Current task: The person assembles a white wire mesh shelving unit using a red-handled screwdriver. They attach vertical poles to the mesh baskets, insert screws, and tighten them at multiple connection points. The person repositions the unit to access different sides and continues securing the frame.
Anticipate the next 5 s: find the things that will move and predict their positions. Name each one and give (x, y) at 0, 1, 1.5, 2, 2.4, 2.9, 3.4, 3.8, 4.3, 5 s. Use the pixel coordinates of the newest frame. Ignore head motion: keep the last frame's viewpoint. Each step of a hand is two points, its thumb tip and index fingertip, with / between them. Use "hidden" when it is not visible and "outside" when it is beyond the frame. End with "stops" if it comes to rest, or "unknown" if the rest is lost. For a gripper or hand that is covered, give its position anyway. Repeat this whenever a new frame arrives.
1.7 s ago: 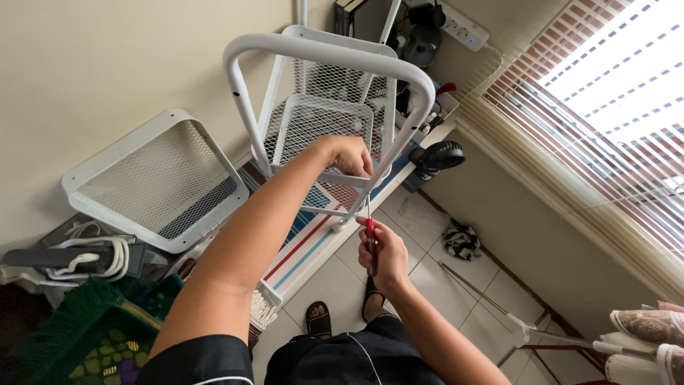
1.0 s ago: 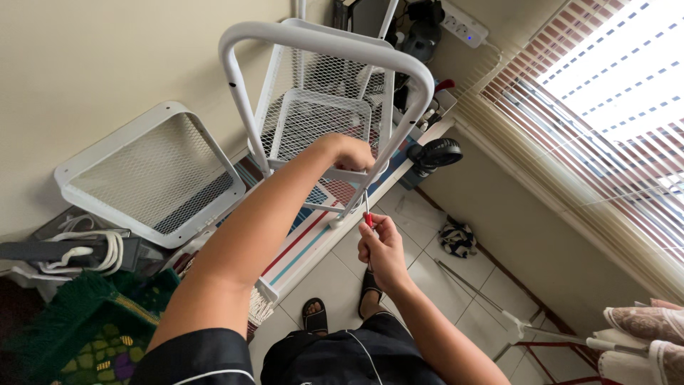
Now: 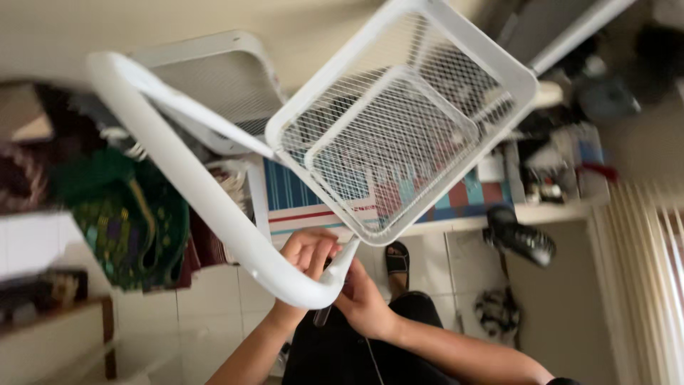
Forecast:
white wire mesh shelving unit: (374, 144) (376, 130) (378, 132) (390, 148) stops
red-handled screwdriver: (324, 299) (449, 199) (451, 199) (467, 222) (476, 249) (501, 235) (510, 260) (503, 268) (503, 230) (501, 205)
small metal screw: hidden hidden hidden hidden hidden (453, 238) (475, 246) (474, 246) (477, 224) (480, 198)
left hand: (328, 247)/(329, 241) (336, 248)/(350, 247) (320, 249)/(326, 246) (390, 252)/(388, 271) (436, 235)/(438, 247) (448, 235)/(447, 235) (471, 250)/(470, 244) (469, 248)/(471, 246) (477, 223)/(481, 216) (477, 201)/(476, 190)
right hand: (327, 292)/(333, 252) (433, 190)/(424, 185) (430, 194)/(429, 189) (440, 217)/(433, 214) (455, 237)/(454, 237) (486, 226)/(485, 231) (483, 249)/(484, 241) (487, 251)/(485, 243) (485, 221)/(485, 236) (488, 194)/(484, 206)

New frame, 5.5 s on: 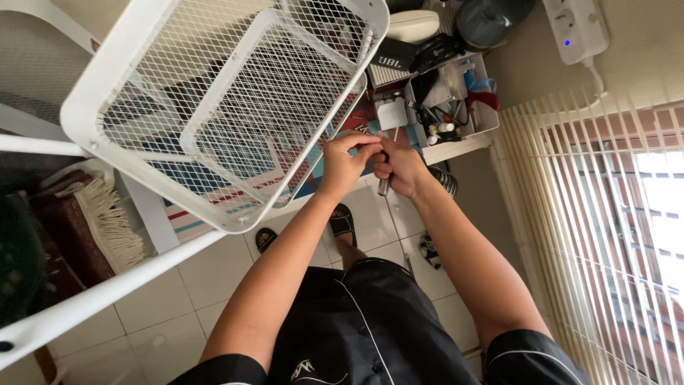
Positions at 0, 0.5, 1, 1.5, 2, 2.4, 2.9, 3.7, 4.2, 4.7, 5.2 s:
red-handled screwdriver: (390, 160) (384, 161) (381, 161) (378, 159) (372, 153) (360, 146) (362, 140) (407, 171) (426, 192) (426, 206) (422, 203)
small metal screw: (378, 140) (360, 134) hidden hidden hidden hidden hidden hidden hidden hidden hidden
small metal screw: hidden hidden hidden hidden hidden hidden hidden (375, 161) (390, 178) (395, 191) (392, 193)
left hand: (378, 144)/(378, 135) (357, 139)/(357, 133) (366, 136)/(368, 121) (347, 145)/(344, 126) (356, 145)/(353, 133) (353, 144)/(350, 129) (346, 166)/(346, 155) (372, 166)/(365, 154) (388, 182)/(381, 175) (389, 191)/(381, 187) (395, 195)/(384, 190)
right hand: (382, 138)/(379, 143) (373, 143)/(371, 154) (374, 154)/(383, 157) (369, 152)/(373, 154) (367, 143)/(369, 136) (358, 143)/(360, 128) (359, 133)/(363, 129) (384, 167)/(382, 162) (398, 182)/(397, 178) (402, 190)/(399, 185) (403, 187)/(405, 196)

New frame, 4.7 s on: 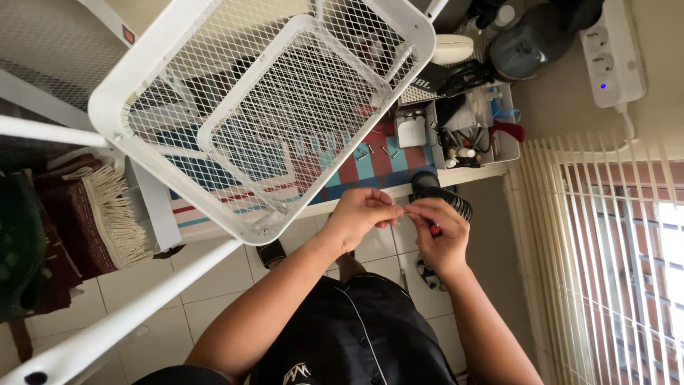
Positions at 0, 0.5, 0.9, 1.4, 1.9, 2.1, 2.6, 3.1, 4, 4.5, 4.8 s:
white wire mesh shelving unit: (273, 109) (273, 109) (273, 109) (273, 109) (273, 109) (273, 109) (273, 109) (273, 109) (281, 76) (283, 81) (258, 88)
red-handled screwdriver: (435, 230) (430, 226) (426, 222) (409, 226) (394, 251) (394, 265) (395, 257) (348, 230) (373, 219) (401, 238) (324, 309)
small metal screw: (404, 211) (401, 212) (387, 214) (375, 213) hidden hidden hidden hidden hidden hidden hidden
left hand: (398, 210)/(391, 205) (404, 215)/(394, 208) (395, 214)/(384, 208) (380, 213)/(372, 208) (381, 167)/(374, 165) (389, 156)/(388, 154) (369, 209)/(367, 199) (193, 230)/(191, 219) (178, 265)/(175, 247) (275, 275)/(267, 248) (275, 270)/(265, 256)
right hand: (412, 211)/(410, 205) (413, 208)/(414, 217) (408, 213)/(400, 217) (392, 214)/(385, 219) (381, 234)/(378, 245) (381, 255)/(378, 263) (382, 248)/(382, 251) (324, 221)/(331, 221) (346, 201)/(363, 186) (390, 229)/(412, 226) (311, 315)/(323, 292)

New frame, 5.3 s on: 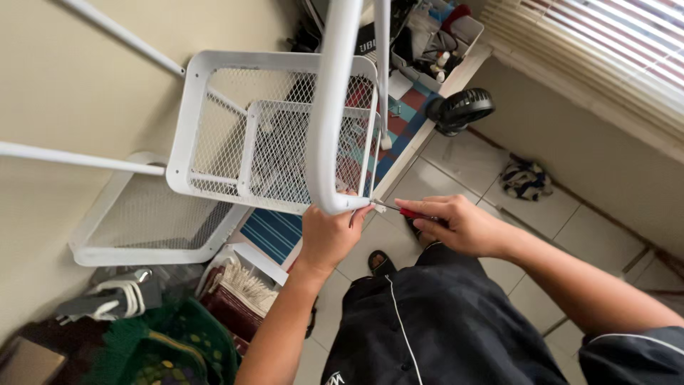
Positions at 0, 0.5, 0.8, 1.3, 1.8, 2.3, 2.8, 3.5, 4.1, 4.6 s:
white wire mesh shelving unit: (280, 134) (283, 134) (286, 132) (278, 138) (277, 147) (280, 143) (282, 141) (280, 141) stops
red-handled screwdriver: (409, 213) (408, 219) (408, 217) (412, 203) (417, 189) (412, 188) (426, 183) (424, 181) (428, 178) (428, 174)
left hand: (371, 208)/(364, 204) (370, 209)/(361, 208) (372, 208)/(365, 204) (370, 195)/(359, 192) (371, 194)/(362, 190) (369, 188)/(361, 186) stops
right hand: (419, 226)/(395, 202) (417, 231)/(400, 215) (416, 218)/(401, 233) (415, 214)/(413, 207) (424, 195)/(423, 179) (421, 192)/(416, 180) (437, 179)/(441, 187) (431, 189)/(441, 179) (443, 180)/(442, 175) (445, 178)/(435, 167)

